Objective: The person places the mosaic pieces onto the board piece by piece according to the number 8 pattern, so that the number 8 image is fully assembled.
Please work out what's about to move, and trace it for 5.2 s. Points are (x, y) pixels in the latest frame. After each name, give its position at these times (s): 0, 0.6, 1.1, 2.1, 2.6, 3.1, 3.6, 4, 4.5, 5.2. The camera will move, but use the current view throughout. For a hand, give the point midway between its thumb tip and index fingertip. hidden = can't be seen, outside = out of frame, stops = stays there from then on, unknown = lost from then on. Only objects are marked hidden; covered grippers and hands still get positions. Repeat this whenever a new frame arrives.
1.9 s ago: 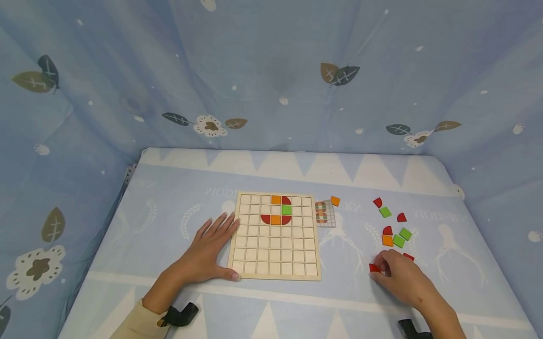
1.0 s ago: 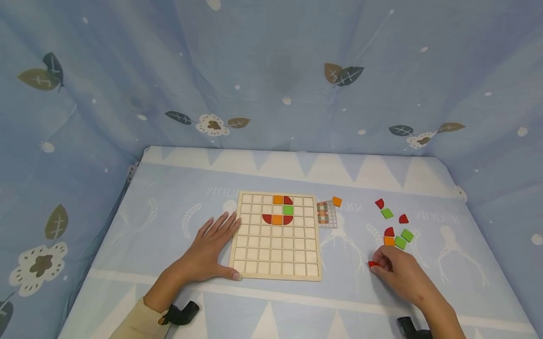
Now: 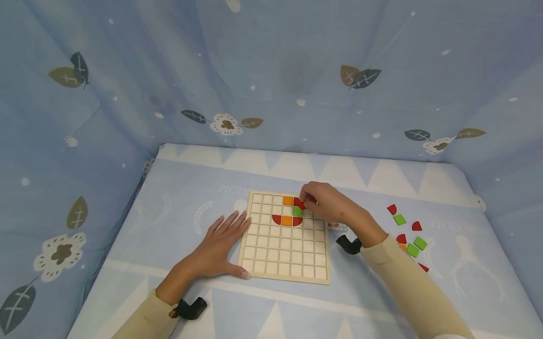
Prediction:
red quarter-circle tile: (301, 205) (277, 198) stops
right hand: (301, 204) (275, 195) (275, 199) (367, 211) (409, 232) (423, 248) (419, 247) (411, 246) (400, 242) (411, 249)

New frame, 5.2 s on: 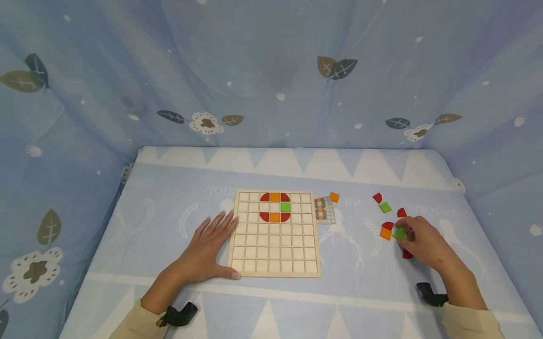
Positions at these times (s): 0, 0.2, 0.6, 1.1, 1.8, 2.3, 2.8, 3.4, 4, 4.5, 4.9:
green square tile: (400, 234) (400, 235) (400, 237) (376, 223) (271, 202) (264, 206) stops
right hand: (396, 236) (397, 239) (402, 243) (374, 229) (269, 206) (261, 206) (261, 207) (310, 216) (361, 235) (382, 240) (389, 238)

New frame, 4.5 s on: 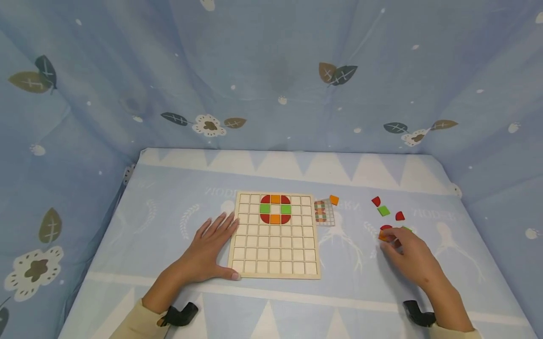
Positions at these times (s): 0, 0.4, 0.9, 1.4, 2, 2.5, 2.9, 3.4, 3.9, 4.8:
red quarter-circle tile: (386, 228) (386, 228) (388, 228) (387, 231) (387, 235) (388, 234) (353, 224) (292, 228) (284, 228) (286, 230)
right hand: (381, 241) (388, 240) (383, 230) (385, 235) (388, 241) (386, 239) (349, 228) (288, 231) (279, 233) (328, 230)

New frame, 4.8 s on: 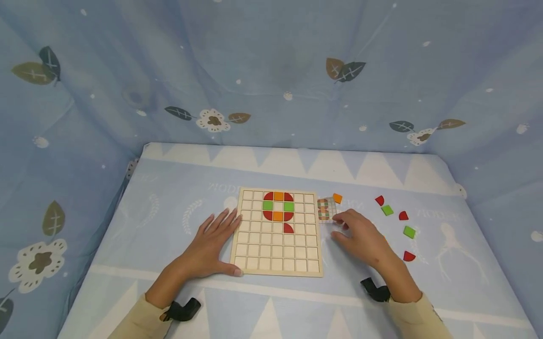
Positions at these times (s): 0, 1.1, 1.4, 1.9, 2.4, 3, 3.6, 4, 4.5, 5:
orange square tile: hidden (382, 244) (380, 243) (361, 232) (324, 219) (284, 218) (278, 226) stops
right hand: (331, 229) (382, 249) (381, 246) (363, 233) (326, 220) (285, 218) (276, 223) (276, 225) (280, 227) (321, 230)

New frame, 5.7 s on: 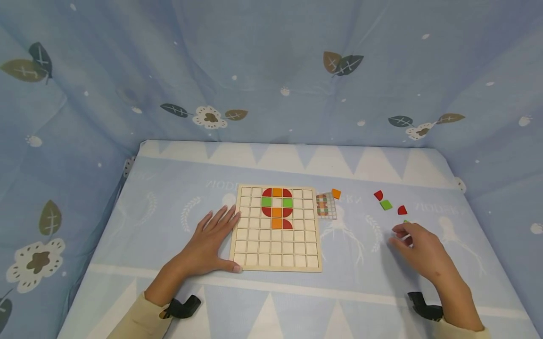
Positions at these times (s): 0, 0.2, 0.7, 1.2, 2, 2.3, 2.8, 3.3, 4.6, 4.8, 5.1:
red quarter-circle tile: (406, 251) (406, 251) (409, 249) (404, 247) (375, 237) (366, 233) (350, 226) (309, 216) (266, 224) stops
right hand: (391, 238) (405, 243) (409, 254) (405, 250) (377, 240) (366, 237) (348, 230) (307, 217) (267, 218) (287, 209) (321, 202)

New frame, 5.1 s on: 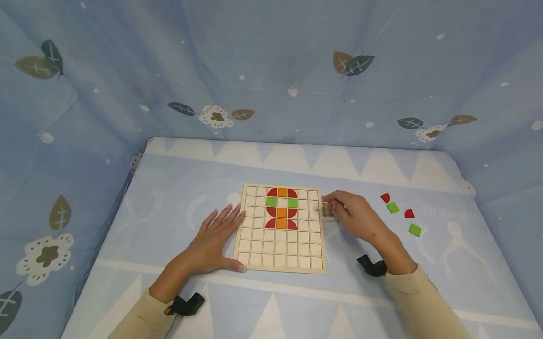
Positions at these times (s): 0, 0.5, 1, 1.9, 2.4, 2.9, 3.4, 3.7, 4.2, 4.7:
green square tile: (415, 230) (415, 230) (415, 230) (415, 230) (397, 229) (344, 225) (301, 233) (294, 236) stops
right hand: (327, 203) (383, 207) (412, 221) (417, 233) (399, 230) (346, 225) (301, 230) (291, 231) stops

